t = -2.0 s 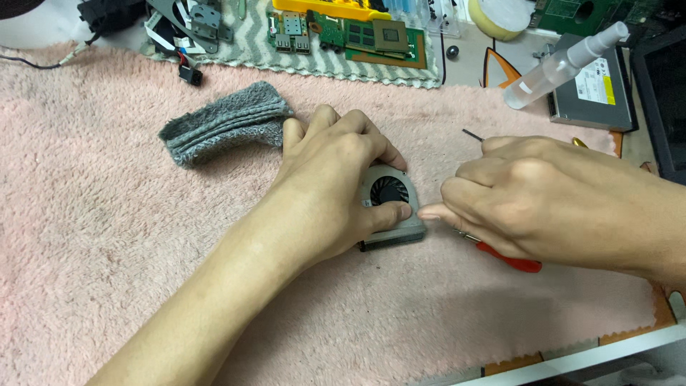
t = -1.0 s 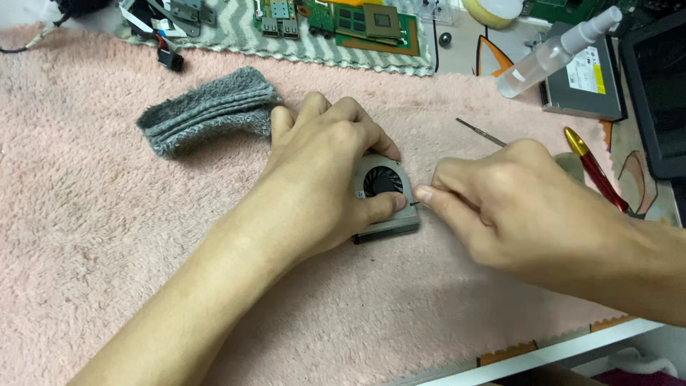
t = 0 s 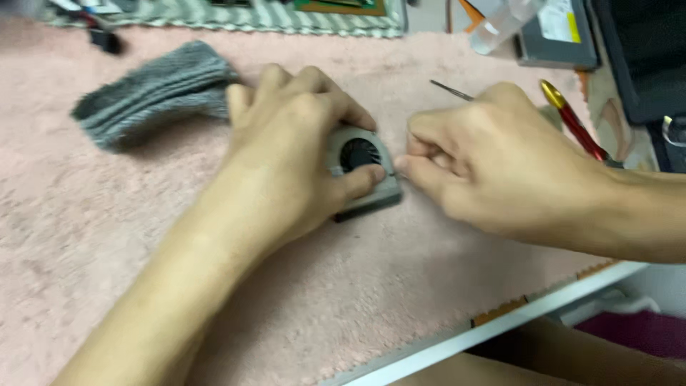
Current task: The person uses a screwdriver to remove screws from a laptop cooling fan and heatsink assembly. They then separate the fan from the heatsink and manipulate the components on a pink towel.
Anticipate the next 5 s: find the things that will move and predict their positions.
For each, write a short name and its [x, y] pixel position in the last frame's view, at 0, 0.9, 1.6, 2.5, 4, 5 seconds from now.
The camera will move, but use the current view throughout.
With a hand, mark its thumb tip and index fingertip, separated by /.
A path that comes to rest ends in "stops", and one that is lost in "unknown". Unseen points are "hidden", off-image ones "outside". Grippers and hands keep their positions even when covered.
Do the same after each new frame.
laptop cooling fan and heatsink assembly: [360, 161] [359, 159] [359, 157] [359, 165] [355, 162] [305, 111]
silver precision screwdriver: hidden hidden hidden [436, 141] [425, 151] hidden
left hand: [385, 179]/[373, 131] [379, 185]/[374, 129] [376, 181]/[375, 126] [375, 228]/[350, 134] [373, 236]/[351, 140] [434, 157]/[440, 157]
right hand: [399, 162]/[437, 189] [388, 182]/[432, 167] [408, 154]/[441, 158] [412, 155]/[425, 134] [403, 164]/[420, 132] [430, 157]/[426, 142]

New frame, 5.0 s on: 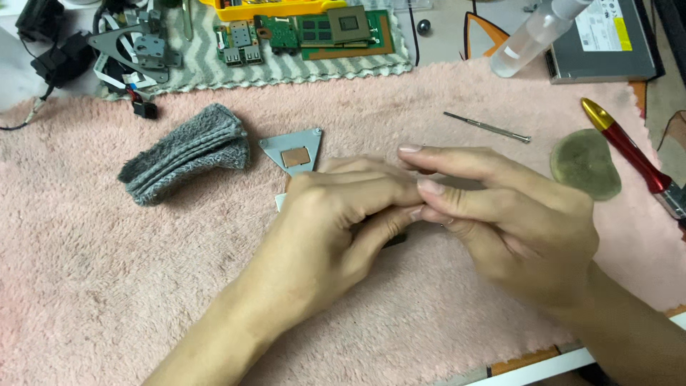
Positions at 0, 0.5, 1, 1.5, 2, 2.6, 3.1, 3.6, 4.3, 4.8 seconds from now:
laptop cooling fan and heatsink assembly: [300, 172] [310, 159] [378, 213] [376, 208] [361, 206] [359, 206] [364, 210] [367, 200] [368, 204] [369, 209]
silver precision screwdriver: hidden hidden hidden hidden [422, 196] [430, 179] [413, 141] [414, 154] stops
left hand: [427, 212]/[434, 211] [427, 216]/[438, 202] [445, 220]/[436, 213] [438, 228]/[421, 205] [393, 283]/[370, 166] [393, 289]/[372, 172] [392, 295]/[374, 167] [354, 199]/[362, 162] [393, 258]/[364, 163] [387, 272]/[363, 161]
right hand: [427, 208]/[421, 195] [426, 207]/[427, 202] [431, 213]/[423, 191] [430, 222]/[426, 199] [413, 216]/[418, 170] [437, 186]/[447, 142] [422, 141]/[407, 93] [422, 152]/[410, 112] [417, 149]/[410, 109] [413, 148]/[407, 102]

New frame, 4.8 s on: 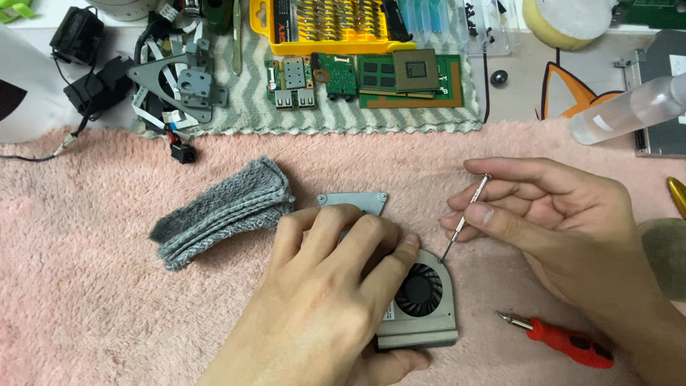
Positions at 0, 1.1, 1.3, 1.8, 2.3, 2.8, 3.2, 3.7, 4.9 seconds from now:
silver precision screwdriver: [464, 219] [466, 218] [468, 216] [476, 234] [481, 249] [454, 258] [501, 269] hidden hidden
left hand: [429, 367]/[416, 238] [438, 370]/[441, 254] [447, 371]/[444, 260] [443, 365]/[442, 257] [443, 364]/[440, 256] [443, 368]/[440, 259] outside/[420, 245] [431, 384]/[431, 248] [413, 377]/[395, 258]
right hand: [469, 218]/[466, 163] [471, 215]/[471, 162] [473, 215]/[474, 164] [484, 238]/[498, 193] [485, 262]/[501, 227] [475, 265]/[470, 249] [461, 263]/[478, 265] [451, 270]/[525, 283] [445, 270]/[523, 274]

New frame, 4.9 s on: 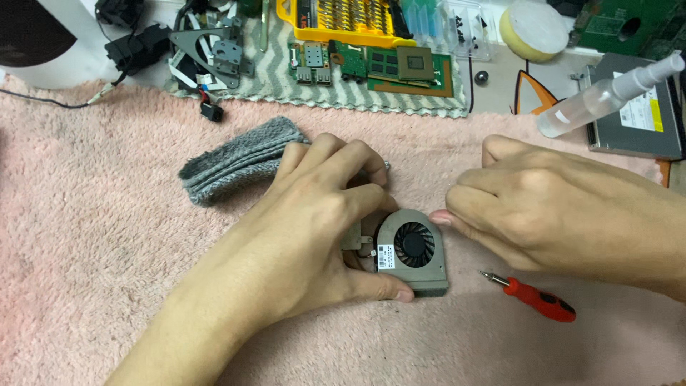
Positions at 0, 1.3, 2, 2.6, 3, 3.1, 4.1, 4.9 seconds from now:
laptop cooling fan and heatsink assembly: [407, 246] [405, 246] [449, 167] [439, 188] [438, 189] [438, 190] [442, 207] [441, 201]
silver precision screwdriver: hidden hidden [495, 237] [500, 242] [476, 228] [524, 248] [515, 251] [574, 234]
left hand: [410, 313]/[394, 216] [349, 125]/[341, 102] [421, 202]/[414, 194] [426, 211]/[411, 194] [432, 213]/[420, 206] [430, 213]/[418, 208] [440, 234]/[425, 234] [431, 222]/[418, 207]
right hand: [436, 229]/[501, 230] [409, 314]/[419, 240] [496, 215]/[517, 203] [509, 254]/[515, 256] [501, 246]/[486, 240] [529, 252]/[502, 239] [514, 233]/[481, 228] [612, 247]/[578, 234]

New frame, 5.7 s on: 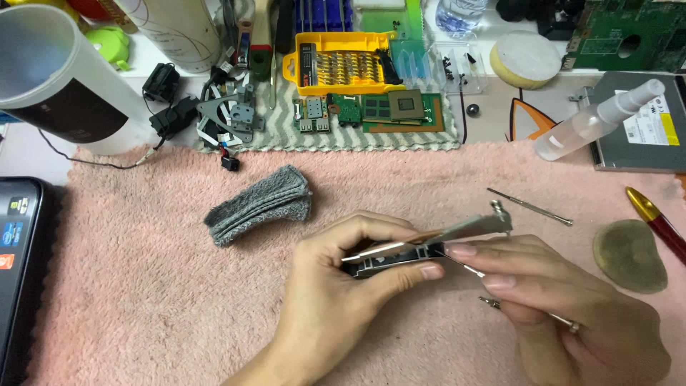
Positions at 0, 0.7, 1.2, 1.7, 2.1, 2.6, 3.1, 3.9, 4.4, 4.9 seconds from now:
laptop cooling fan and heatsink assembly: [407, 251] [413, 258] [412, 262] [408, 244] [399, 229] [395, 228] [410, 220] [426, 228] [417, 221] [420, 218]
silver precision screwdriver: [514, 292] [504, 291] [503, 289] [542, 274] [509, 262] [454, 237] hidden hidden hidden hidden
left hand: [439, 274]/[421, 243] [440, 277]/[428, 254] [441, 279]/[429, 254] [436, 265]/[415, 242] [369, 202]/[395, 185] [326, 185]/[392, 186] [387, 218]/[403, 182] [415, 252]/[417, 203] [408, 248]/[399, 195] [409, 239]/[408, 190]
right hand: [510, 294]/[483, 286] [504, 287]/[480, 281] [504, 279]/[478, 280] [573, 285]/[544, 268] [503, 219]/[495, 197] [458, 246]/[447, 220] [467, 251]/[455, 208] [479, 245]/[469, 209] [473, 257]/[470, 210] [474, 256]/[465, 199]

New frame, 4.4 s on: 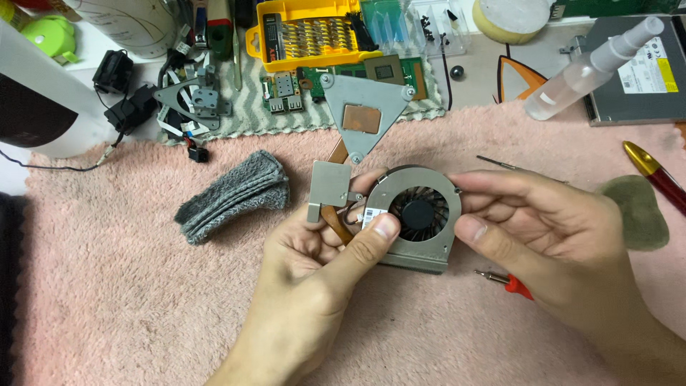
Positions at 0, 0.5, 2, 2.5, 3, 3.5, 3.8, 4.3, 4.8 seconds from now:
laptop cooling fan and heatsink assembly: [401, 199] [404, 196] [427, 208] [405, 193] [395, 192] [410, 209] [417, 214] [422, 226] [404, 200]
silver precision screwdriver: hidden hidden [460, 249] [438, 217] [461, 251] [503, 311] [481, 305] [474, 310] [584, 298]
left hand: [391, 229]/[380, 173] [391, 220]/[388, 166] [385, 236]/[398, 212] [356, 213]/[372, 197] [359, 215]/[374, 197] [377, 238]/[395, 213] [379, 243]/[403, 220] [378, 255]/[418, 234] [362, 219]/[379, 197]
right hand: [463, 231]/[457, 182] [463, 230]/[451, 171] [497, 205]/[512, 159] [448, 228]/[451, 213] [441, 251]/[415, 237] [500, 290]/[483, 274] [483, 286]/[464, 269] [472, 278]/[452, 272] [573, 296]/[538, 246]

